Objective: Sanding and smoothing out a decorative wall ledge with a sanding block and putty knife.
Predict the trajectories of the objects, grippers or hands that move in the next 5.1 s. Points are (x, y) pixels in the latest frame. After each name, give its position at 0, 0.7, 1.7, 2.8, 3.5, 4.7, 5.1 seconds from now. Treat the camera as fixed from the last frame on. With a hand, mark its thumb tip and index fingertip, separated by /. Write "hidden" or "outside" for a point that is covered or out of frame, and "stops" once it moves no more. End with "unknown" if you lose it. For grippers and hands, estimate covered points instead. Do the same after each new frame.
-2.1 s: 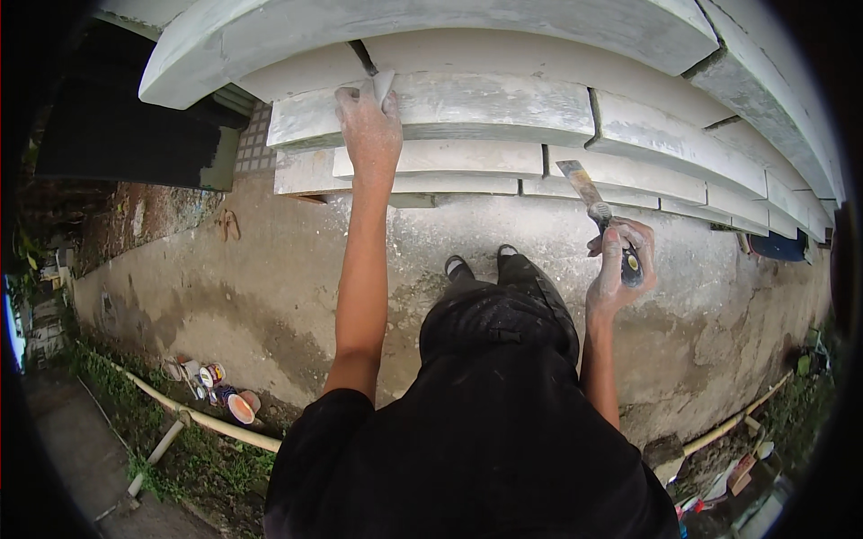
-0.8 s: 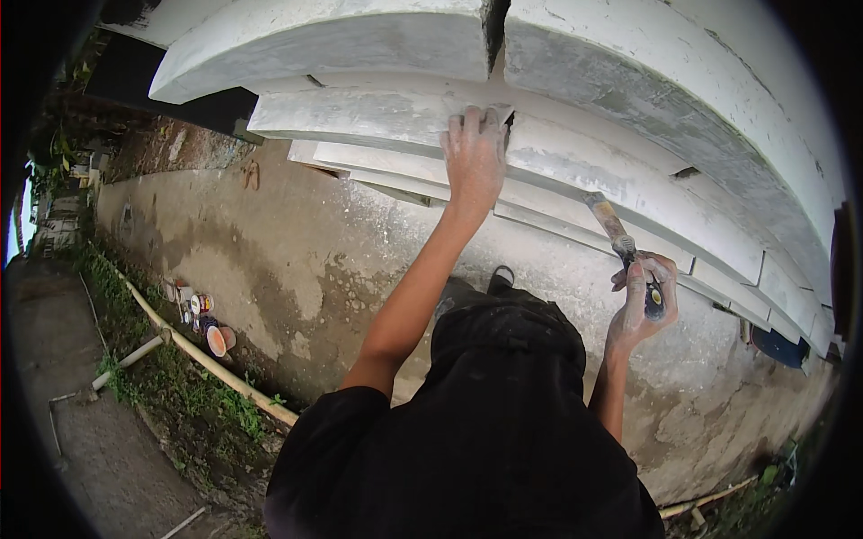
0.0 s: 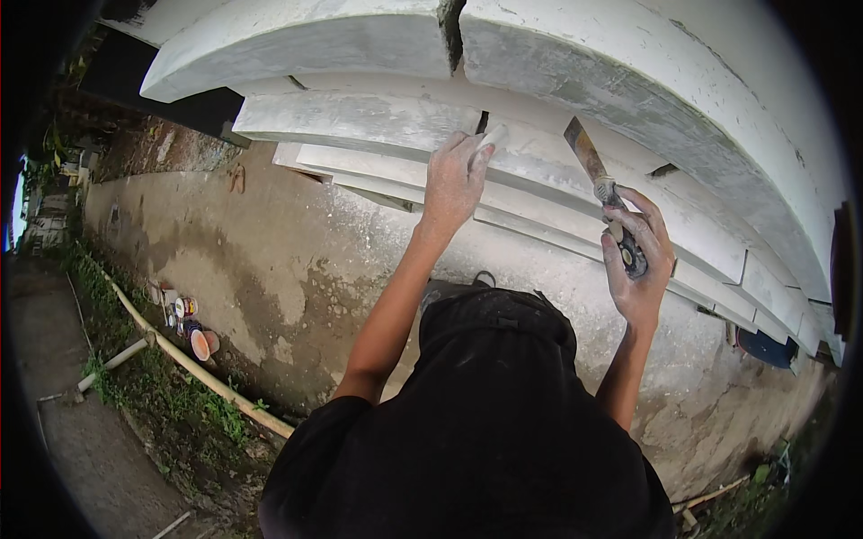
putty knife with dark handle: (605, 191) (617, 177) (608, 194) (633, 193) (636, 179) (606, 171) (602, 163)
right hand: (613, 238)/(612, 213) (621, 211)/(622, 198) (616, 226)/(621, 218) (639, 219)/(641, 215) (633, 203)/(635, 199) (608, 201)/(604, 194) (604, 197)/(602, 190)

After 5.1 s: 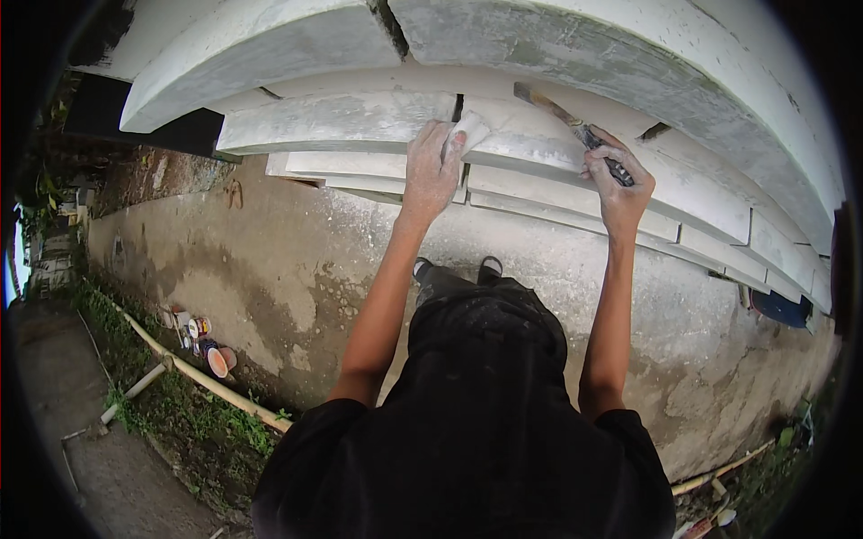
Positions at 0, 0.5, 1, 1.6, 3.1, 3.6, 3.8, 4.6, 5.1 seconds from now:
putty knife with dark handle: (583, 131) (579, 136) (551, 140) (579, 135) (584, 133) (575, 123) (596, 151) (619, 169) (610, 153)
folded gray sandpaper: (469, 132) (472, 135) (500, 159) (578, 119) (568, 111) (553, 101) (569, 111) (599, 122) (587, 116)
left hand: (458, 137)/(453, 137) (456, 135)/(454, 140) (511, 158)/(495, 141) (592, 130)/(546, 101) (581, 113)/(518, 87) (576, 109)/(509, 87) (563, 102)/(500, 83) (607, 131)/(551, 88) (605, 125)/(546, 87)
right hand: (589, 165)/(586, 159) (586, 169)/(583, 153) (561, 173)/(564, 133) (592, 164)/(585, 138) (579, 153)/(568, 126) (579, 153)/(569, 120) (566, 149)/(557, 115) (602, 173)/(596, 134) (602, 165)/(597, 137)

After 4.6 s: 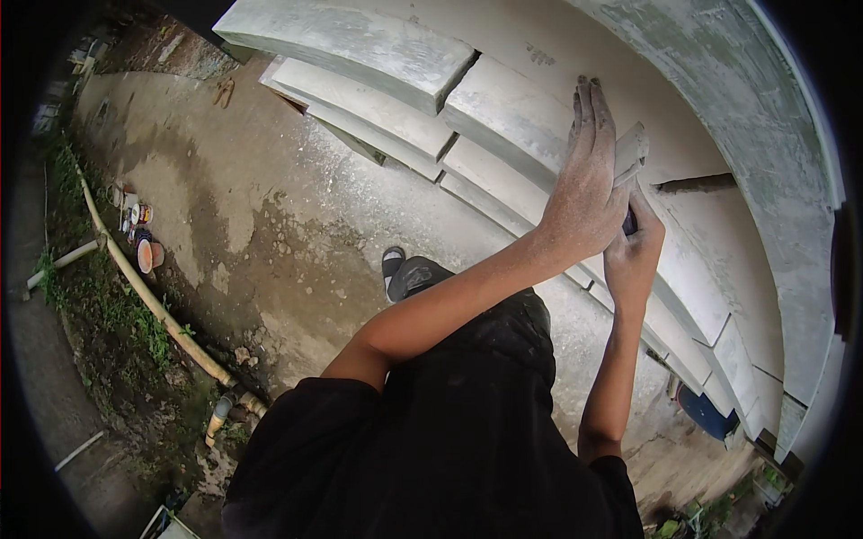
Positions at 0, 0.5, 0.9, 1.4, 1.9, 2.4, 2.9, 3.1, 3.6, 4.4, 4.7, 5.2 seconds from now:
putty knife with dark handle: (627, 213) (625, 191) (614, 200) (579, 129) (614, 138) (605, 118) (603, 123) (618, 142) (586, 111) (600, 137) (611, 139) (572, 87)
folded gray sandpaper: (630, 152) (620, 139) (613, 144) (598, 143) (621, 159) (609, 137) (616, 143) (629, 169) (593, 124) (611, 159) (621, 160) (581, 92)
left hand: (634, 165)/(594, 92) (635, 159)/(588, 88) (614, 153)/(570, 81) (588, 154)/(565, 77) (615, 171)/(591, 95) (617, 160)/(584, 84) (622, 153)/(582, 81) (622, 157)/(587, 83) (600, 125)/(559, 71) (606, 149)/(578, 82) (621, 166)/(588, 93) (590, 117)/(562, 59)
right hand: (605, 208)/(617, 165) (608, 200)/(616, 169) (583, 195)/(588, 172) (557, 183)/(568, 163) (600, 194)/(615, 158) (606, 184)/(621, 149) (596, 178)/(606, 146) (608, 179)/(618, 145) (593, 169)/(601, 129) (590, 184)/(600, 146) (600, 183)/(608, 146) (584, 155)/(593, 112)

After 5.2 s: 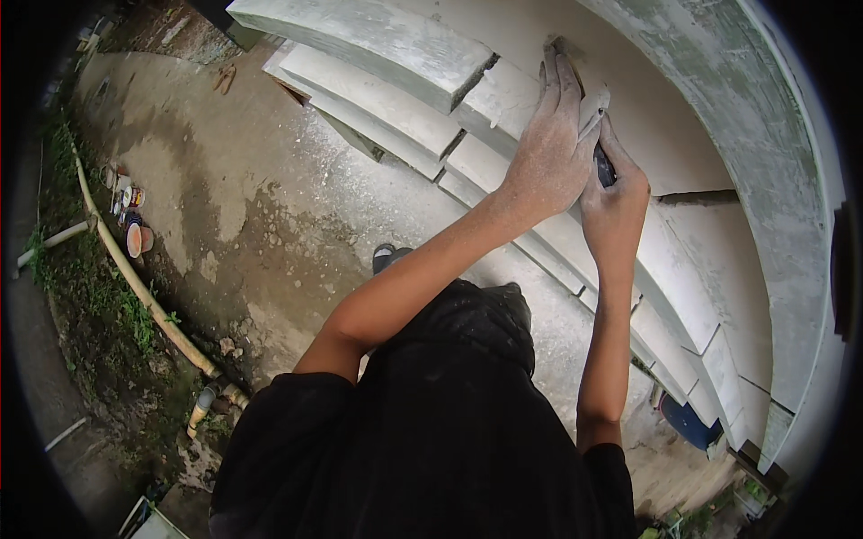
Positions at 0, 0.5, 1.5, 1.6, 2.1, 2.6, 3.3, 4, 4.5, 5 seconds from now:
putty knife with dark handle: (585, 108) (594, 119) (590, 168) (605, 219) (657, 260) (669, 247) (665, 254) (659, 235) (615, 165) (601, 137)
folded gray sandpaper: (593, 113) (601, 129) (592, 160) (600, 201) (661, 278) (678, 274) (668, 279) (667, 252) (618, 161) (604, 151)
left hand: (601, 138)/(578, 80) (605, 120)/(575, 72) (605, 173)/(577, 105) (616, 209)/(588, 137) (661, 290)/(664, 221) (675, 290)/(669, 227) (675, 289)/(662, 226) (670, 252)/(656, 195) (640, 185)/(610, 132) (620, 174)/(600, 125)
right hand: (591, 173)/(603, 133) (595, 171)/(604, 129) (590, 208)/(603, 174) (600, 250)/(612, 218) (647, 295)/(658, 269) (658, 283)/(668, 261) (660, 285)/(662, 266) (651, 265)/(652, 244) (617, 206)/(617, 178) (599, 180)/(607, 145)

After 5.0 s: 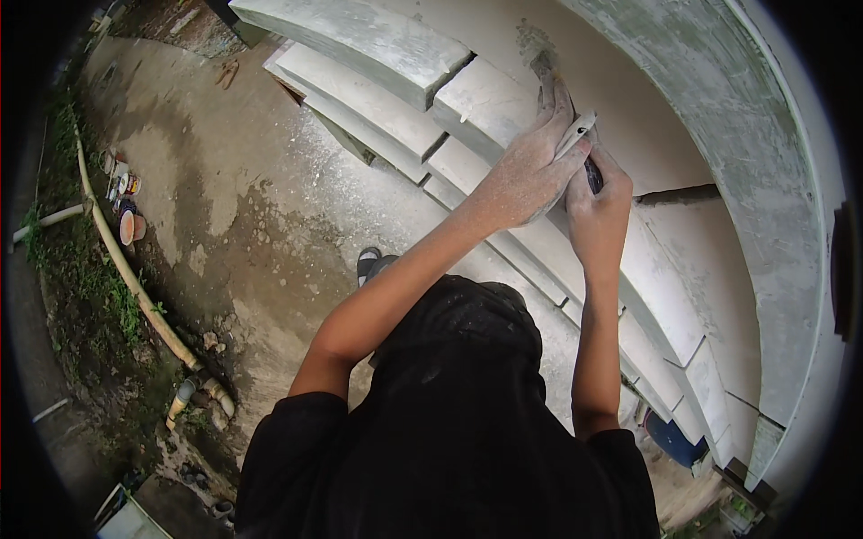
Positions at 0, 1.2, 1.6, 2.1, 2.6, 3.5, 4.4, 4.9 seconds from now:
putty knife with dark handle: (573, 121) (593, 148) (593, 168) (599, 150) (598, 161) (603, 143) (598, 141) (577, 112)
folded gray sandpaper: (576, 135) (598, 154) (593, 185) (609, 182) (593, 190) (613, 170) (610, 175) (589, 139)
left hand: (591, 156)/(574, 111) (606, 172)/(596, 137) (604, 186)/(592, 138) (617, 200)/(608, 150) (599, 199)/(583, 128) (622, 197)/(616, 139) (616, 197)/(617, 135) (597, 161)/(593, 117)
right hand: (572, 165)/(581, 131) (583, 195)/(589, 175) (586, 199)/(592, 179) (599, 198)/(597, 192) (587, 208)/(603, 182) (603, 187)/(604, 177) (599, 194)/(600, 188) (585, 167)/(587, 151)

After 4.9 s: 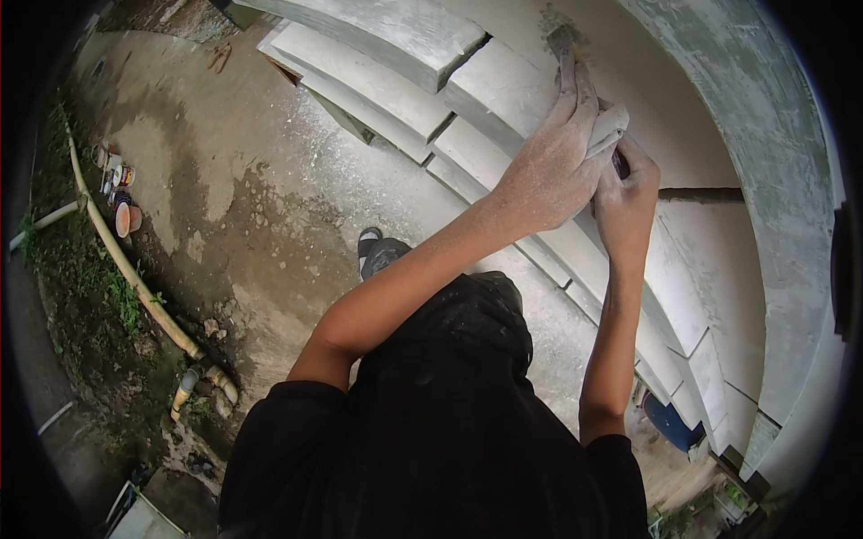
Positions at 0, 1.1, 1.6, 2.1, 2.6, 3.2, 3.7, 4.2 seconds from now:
putty knife with dark handle: (595, 101) (598, 112) (602, 177) (635, 199) (622, 158) (626, 134) (614, 115) (626, 148)
folded gray sandpaper: (608, 131) (607, 133) (592, 139) (578, 179) (599, 146) (640, 137) (637, 127) (655, 142)
left hand: (616, 155)/(611, 107) (623, 157)/(602, 105) (610, 154)/(574, 92) (604, 179)/(607, 149) (616, 162)/(600, 105) (650, 156)/(618, 84) (636, 151)/(634, 114) (656, 174)/(633, 105)
right hand: (601, 158)/(603, 141) (600, 165)/(603, 146) (590, 206)/(606, 166) (624, 233)/(662, 174) (624, 195)/(624, 152) (643, 160)/(622, 140) (629, 151)/(609, 136) (634, 194)/(621, 165)

